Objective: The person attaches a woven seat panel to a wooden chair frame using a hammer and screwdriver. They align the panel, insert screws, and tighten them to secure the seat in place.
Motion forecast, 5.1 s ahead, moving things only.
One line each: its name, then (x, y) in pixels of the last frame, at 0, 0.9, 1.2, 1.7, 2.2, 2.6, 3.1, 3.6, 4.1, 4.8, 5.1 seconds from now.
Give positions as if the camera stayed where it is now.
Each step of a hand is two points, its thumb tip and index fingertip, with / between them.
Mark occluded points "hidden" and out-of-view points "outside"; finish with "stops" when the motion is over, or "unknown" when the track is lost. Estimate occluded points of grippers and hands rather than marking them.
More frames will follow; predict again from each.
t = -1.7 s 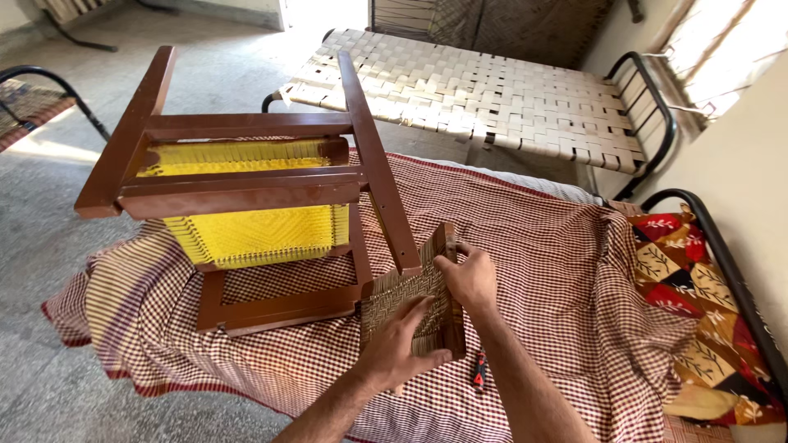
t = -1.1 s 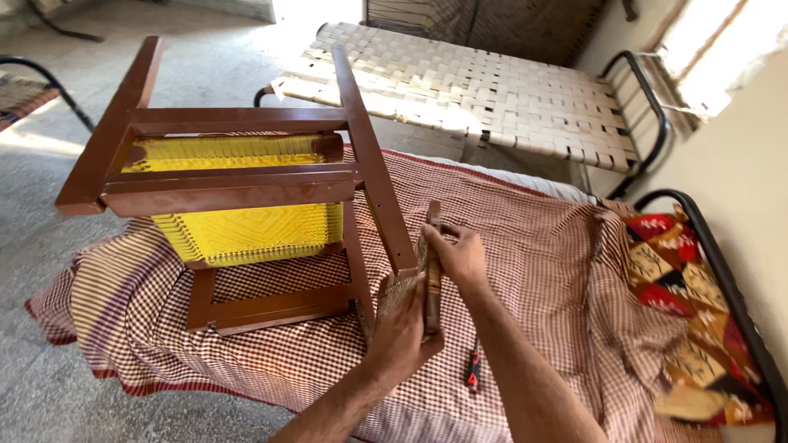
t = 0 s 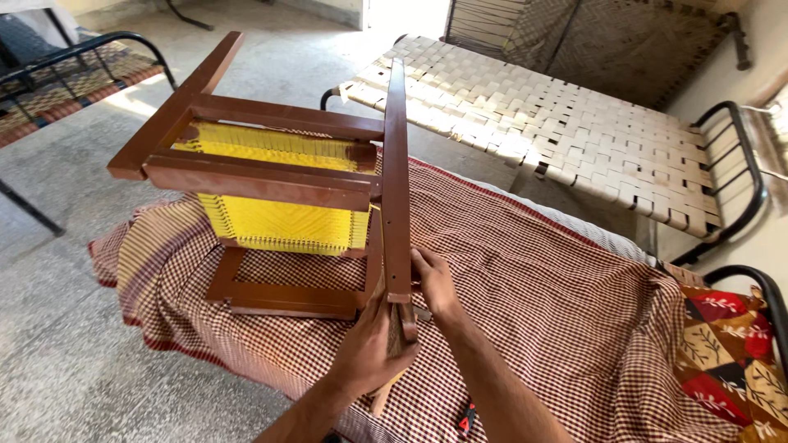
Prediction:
brown woven panel with wooden frame: (399, 308) (367, 297) (364, 297) (368, 292) (364, 286) (360, 281) (358, 263) (375, 264) (370, 278) (376, 282) (372, 275)
left hand: (417, 348)/(390, 288) (371, 214)/(392, 213) (371, 206)/(395, 205) (380, 218)/(391, 215) (379, 217)/(390, 214) (373, 214)/(390, 211) (366, 295)/(371, 280) (388, 310)/(378, 284) (389, 315)/(367, 283) (381, 331)/(374, 290) (380, 332)/(376, 294)
right hand: (416, 250)/(403, 249) (376, 320)/(421, 290) (377, 312)/(414, 282) (382, 303)/(426, 287) (377, 292)/(413, 281) (365, 296)/(417, 279) (369, 313)/(419, 279) (397, 343)/(430, 306) (376, 350)/(397, 318) (380, 327)/(394, 303) (382, 322)/(390, 310)

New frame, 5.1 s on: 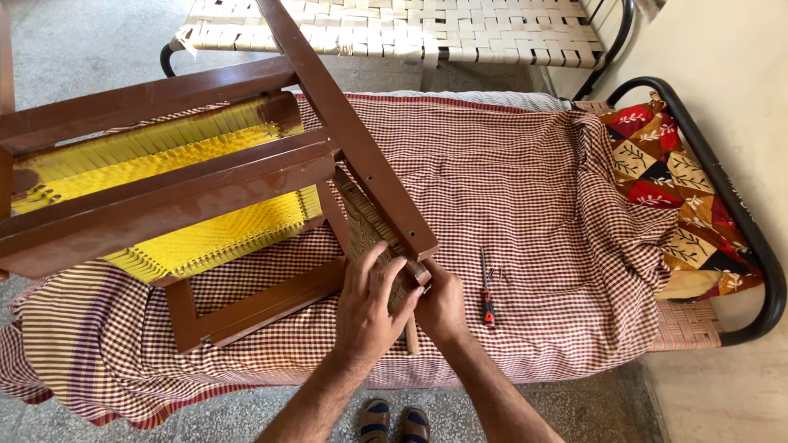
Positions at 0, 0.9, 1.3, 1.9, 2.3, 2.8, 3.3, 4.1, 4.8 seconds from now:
brown woven panel with wooden frame: (376, 240) (384, 263) (384, 259) (394, 250) (434, 245) (416, 247) (377, 245) (329, 247) (417, 268)
left hand: (419, 291)/(398, 256) (390, 260)/(371, 217) (385, 254)/(365, 217) (445, 301)/(428, 263) (501, 278)/(506, 263) (442, 274)/(449, 248) (418, 293)/(425, 272) (421, 306)/(423, 295) (454, 326)/(449, 331)
right hand: (407, 279)/(408, 263) (418, 281)/(424, 253) (430, 270)/(432, 247) (449, 254)/(450, 235) (471, 258)/(458, 236) (506, 264)/(494, 238) (542, 289)/(541, 276) (503, 283)/(504, 283) (451, 278)/(445, 241)

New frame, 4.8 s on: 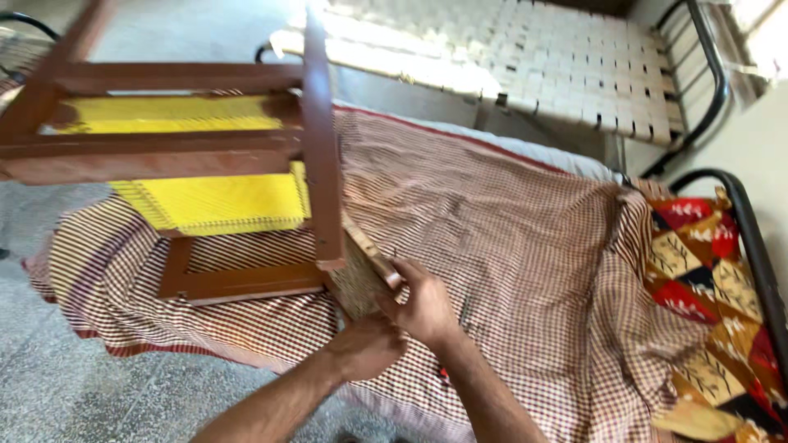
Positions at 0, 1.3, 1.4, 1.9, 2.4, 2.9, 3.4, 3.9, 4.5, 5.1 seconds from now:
brown woven panel with wooden frame: (361, 277) (326, 264) (319, 261) (316, 276) (322, 261) (323, 265) (332, 283) (341, 307) (380, 372) (382, 364)
wooden chair with yellow woven seat: (185, 166) (185, 166) (185, 166) (185, 166) (207, 169) (202, 165) (191, 156) stops
left hand: (385, 352)/(377, 355) (328, 202)/(335, 178) (322, 200)/(332, 176) (304, 256)/(349, 216) (327, 225)/(347, 225) (336, 235)/(358, 235) (325, 227)/(362, 209) (320, 259)/(316, 237) (323, 334)/(332, 312) (325, 310)/(342, 305)
right hand: (378, 295)/(387, 257) (343, 272)/(357, 261) (343, 269)/(357, 262) (330, 272)/(347, 267) (339, 280)/(352, 277) (338, 293)/(354, 284) (351, 310)/(366, 299) (373, 329)/(388, 316) (433, 344)/(436, 322) (447, 330)/(458, 315)

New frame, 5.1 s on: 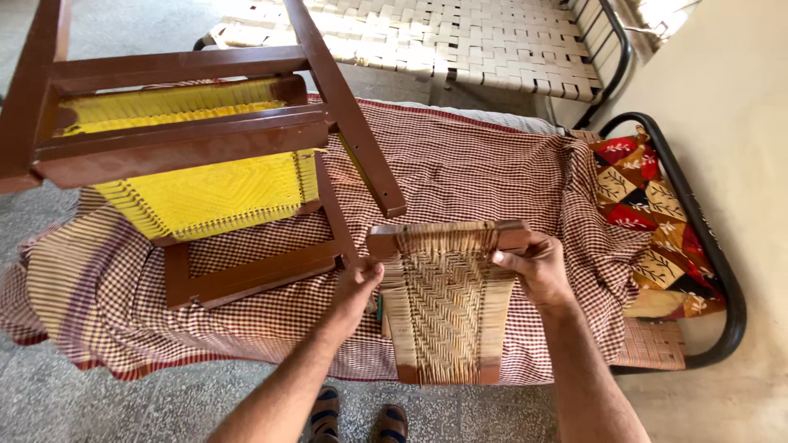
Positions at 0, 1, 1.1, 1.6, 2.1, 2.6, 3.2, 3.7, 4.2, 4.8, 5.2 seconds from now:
brown woven panel with wooden frame: (446, 299) (407, 277) (403, 266) (417, 237) (390, 237) (366, 231) (380, 220) (387, 215) (386, 212) (375, 213) (378, 213)
small metal screw: hidden hidden hidden hidden hidden hidden hidden (429, 193) (403, 186) (388, 198) (392, 194)
left hand: (382, 268)/(386, 265) (340, 291)/(363, 287) (341, 298)/(366, 293) (393, 291)/(396, 300) (372, 248)/(366, 240) (360, 178)/(366, 153) (365, 138)/(388, 152) (371, 131)/(390, 145) (367, 132)/(386, 143) (375, 132)/(391, 144) (377, 132)/(392, 143)
right hand: (498, 254)/(503, 241) (542, 295)/(521, 303) (489, 301)/(489, 277) (460, 251)/(476, 220) (415, 227)/(430, 196) (391, 238)/(404, 196) (405, 229)/(416, 186) (443, 188)/(441, 180) (416, 178)/(412, 171) (390, 191)/(389, 187) (418, 199)/(401, 177)

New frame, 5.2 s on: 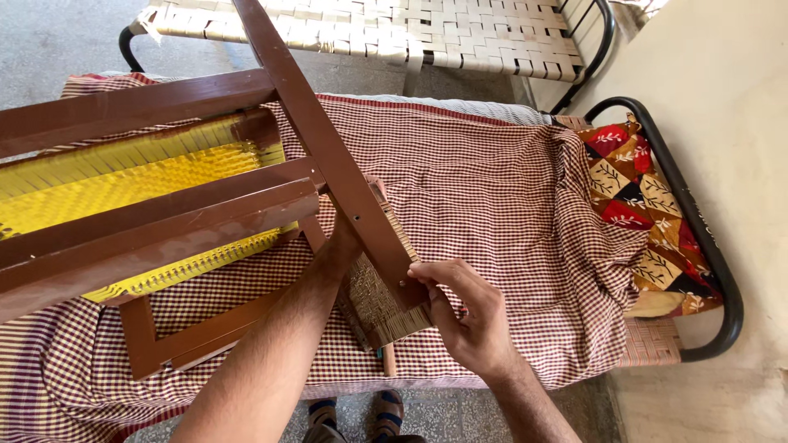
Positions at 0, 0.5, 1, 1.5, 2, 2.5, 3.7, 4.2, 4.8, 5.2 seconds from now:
left hand: (370, 179)/(388, 189) (373, 181)/(389, 191) (377, 182)/(391, 193) (378, 185)/(390, 196) (367, 192)/(377, 202) (359, 211)/(362, 208) (363, 210)/(366, 210) (355, 212)/(365, 199) (359, 212)/(375, 197) (342, 250)/(331, 234)
right hand: (439, 291)/(418, 272) (399, 313)/(426, 265) (401, 334)/(404, 321) (418, 332)/(408, 289) (422, 298)/(410, 295) (415, 309)/(403, 293) (410, 286)/(415, 288) (402, 294)/(407, 284) (428, 295)/(436, 271) (422, 301)/(431, 267)

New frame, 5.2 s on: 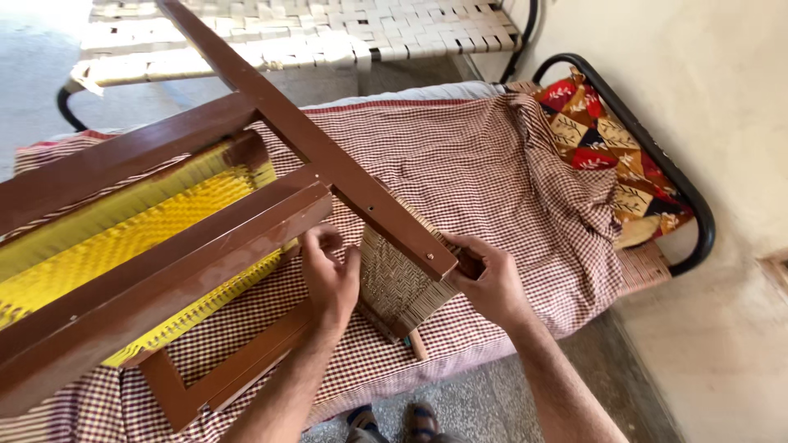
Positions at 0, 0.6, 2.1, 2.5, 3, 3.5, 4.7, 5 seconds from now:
brown woven panel with wooden frame: (403, 265) (394, 298) (386, 290) (393, 286) (392, 301) (387, 296) (377, 283) (374, 285)
wooden chair with yellow woven seat: (170, 271) (133, 297) (165, 288) (149, 294) (153, 295) (155, 289) (144, 298) (144, 298)
left hand: (356, 245)/(340, 234) (363, 249)/(395, 218) (383, 231)/(403, 223) (374, 233)/(395, 228) (382, 235)/(393, 235) (381, 233)/(395, 234) (384, 279)/(406, 281) (363, 274)/(399, 285)
right hand: (447, 272)/(447, 239) (444, 272)/(437, 241) (425, 253)/(426, 245) (422, 257)/(426, 252) (424, 272)/(433, 260) (422, 270)/(429, 263) (429, 292)/(434, 254) (428, 294)/(432, 254)

